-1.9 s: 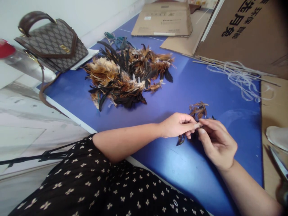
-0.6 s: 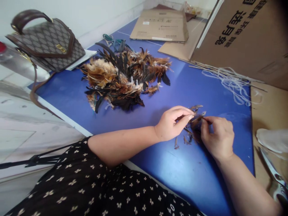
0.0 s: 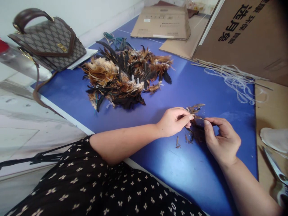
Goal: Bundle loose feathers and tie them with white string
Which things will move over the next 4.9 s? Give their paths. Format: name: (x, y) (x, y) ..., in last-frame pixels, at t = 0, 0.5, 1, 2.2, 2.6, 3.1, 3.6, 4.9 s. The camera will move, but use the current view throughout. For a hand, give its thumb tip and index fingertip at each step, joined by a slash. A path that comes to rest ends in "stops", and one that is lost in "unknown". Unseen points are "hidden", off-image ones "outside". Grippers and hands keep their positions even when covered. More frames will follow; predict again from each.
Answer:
small bundle of brown and black feathers: (194, 118) (195, 118) (194, 119) (196, 126) (191, 121) (195, 120) (198, 122) (198, 121)
left hand: (197, 117)/(191, 124) (200, 119)/(192, 124) (195, 119)/(192, 125) (205, 130)/(195, 131) (194, 118)/(192, 122) (199, 118)/(197, 120) (204, 130)/(197, 131) (199, 121)/(198, 124)
right hand: (206, 122)/(205, 121) (206, 124)/(206, 122) (206, 125)/(207, 124) (199, 127)/(199, 125) (196, 121)/(197, 119) (195, 124)/(196, 126) (203, 124)/(200, 120) (195, 124)/(196, 127)

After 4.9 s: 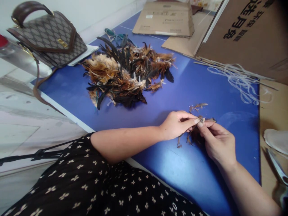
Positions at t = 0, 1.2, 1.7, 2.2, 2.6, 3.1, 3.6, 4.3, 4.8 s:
left hand: (202, 120)/(200, 124) (194, 114)/(192, 119) (191, 110)/(193, 113) (202, 122)/(196, 126) (202, 122)/(195, 125) (208, 123)/(201, 124) (204, 121)/(199, 124) (207, 123)/(197, 126) (209, 127)/(198, 130)
right hand: (198, 124)/(199, 127) (206, 123)/(206, 124) (206, 124)/(205, 125) (203, 124)/(200, 125) (208, 122)/(206, 124) (201, 128)/(197, 128) (195, 130)/(192, 134) (201, 129)/(204, 117) (198, 130)/(200, 119)

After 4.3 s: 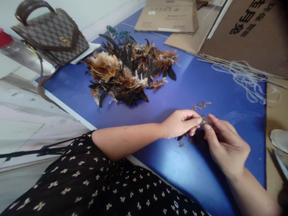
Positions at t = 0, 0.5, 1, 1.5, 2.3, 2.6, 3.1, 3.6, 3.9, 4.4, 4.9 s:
small bundle of brown and black feathers: (202, 121) (202, 124) (203, 129) (190, 100) (188, 97) (189, 96) (193, 106) (191, 104) (190, 101) (187, 102) (187, 100)
left hand: (211, 122)/(200, 125) (213, 126)/(202, 129) (208, 136)/(199, 138) (193, 101)/(194, 105) (192, 98)/(193, 102) (191, 96)/(193, 100) (194, 108)/(195, 112) (193, 105)/(189, 112) (193, 102)/(191, 108) (191, 98)/(190, 102) (191, 99)/(189, 103)
right hand: (204, 128)/(208, 116) (201, 129)/(204, 118) (206, 130)/(204, 131) (212, 104)/(212, 101) (220, 105)/(217, 104) (214, 106)/(210, 98) (200, 110)/(197, 104) (201, 103)/(202, 103) (201, 104)/(201, 107) (188, 110)/(188, 114) (193, 106)/(193, 110)

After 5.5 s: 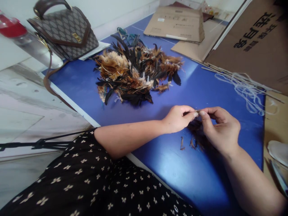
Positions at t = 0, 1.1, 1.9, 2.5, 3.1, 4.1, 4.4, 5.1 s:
small bundle of brown and black feathers: (196, 113) (190, 102) (190, 103) (195, 106) (195, 114) (198, 109) (199, 110) (201, 114)
left hand: (200, 114)/(196, 118) (194, 102)/(192, 108) (194, 103)/(192, 109) (198, 107)/(196, 112) (203, 111)/(200, 116) (201, 110)/(199, 115) (201, 110)/(199, 114) (204, 115)/(201, 118)
right hand: (201, 112)/(200, 114) (207, 110)/(207, 113) (211, 123)/(207, 121) (211, 118)/(213, 118) (211, 115)/(210, 112) (226, 106)/(228, 105) (217, 114)/(214, 115) (209, 114)/(208, 115)

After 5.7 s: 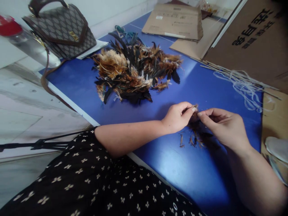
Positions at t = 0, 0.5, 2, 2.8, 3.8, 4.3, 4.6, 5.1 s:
small bundle of brown and black feathers: (194, 112) (195, 114) (195, 117) (197, 118) (195, 119) (193, 127) stops
left hand: (197, 109)/(195, 113) (200, 110)/(197, 114) (204, 111)/(196, 115) (210, 117)/(197, 124) (209, 119)/(200, 123) (212, 124)/(203, 125) (211, 127)/(203, 127) (212, 126)/(202, 127)
right hand: (196, 113)/(198, 117) (200, 113)/(203, 117) (205, 118)/(203, 115) (204, 116)/(203, 118) (202, 119)/(199, 109) (201, 117)/(202, 120) stops

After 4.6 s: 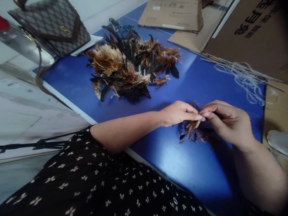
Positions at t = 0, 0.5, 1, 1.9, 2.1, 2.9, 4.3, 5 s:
small bundle of brown and black feathers: (193, 124) (193, 125) (190, 105) (196, 124) (198, 122) (200, 127) (196, 135) (196, 135)
left hand: (211, 122)/(204, 122) (213, 121)/(202, 122) (202, 94)/(198, 100) (212, 118)/(206, 121) (212, 115)/(206, 117) (218, 125)/(206, 126) (217, 140)/(203, 136) (218, 140)/(203, 134)
right hand: (202, 112)/(201, 116) (203, 112)/(202, 117) (209, 111)/(208, 110) (217, 121)/(218, 121) (198, 130)/(196, 131) (199, 136)/(197, 137) (210, 132)/(209, 133) (212, 137)/(208, 129)

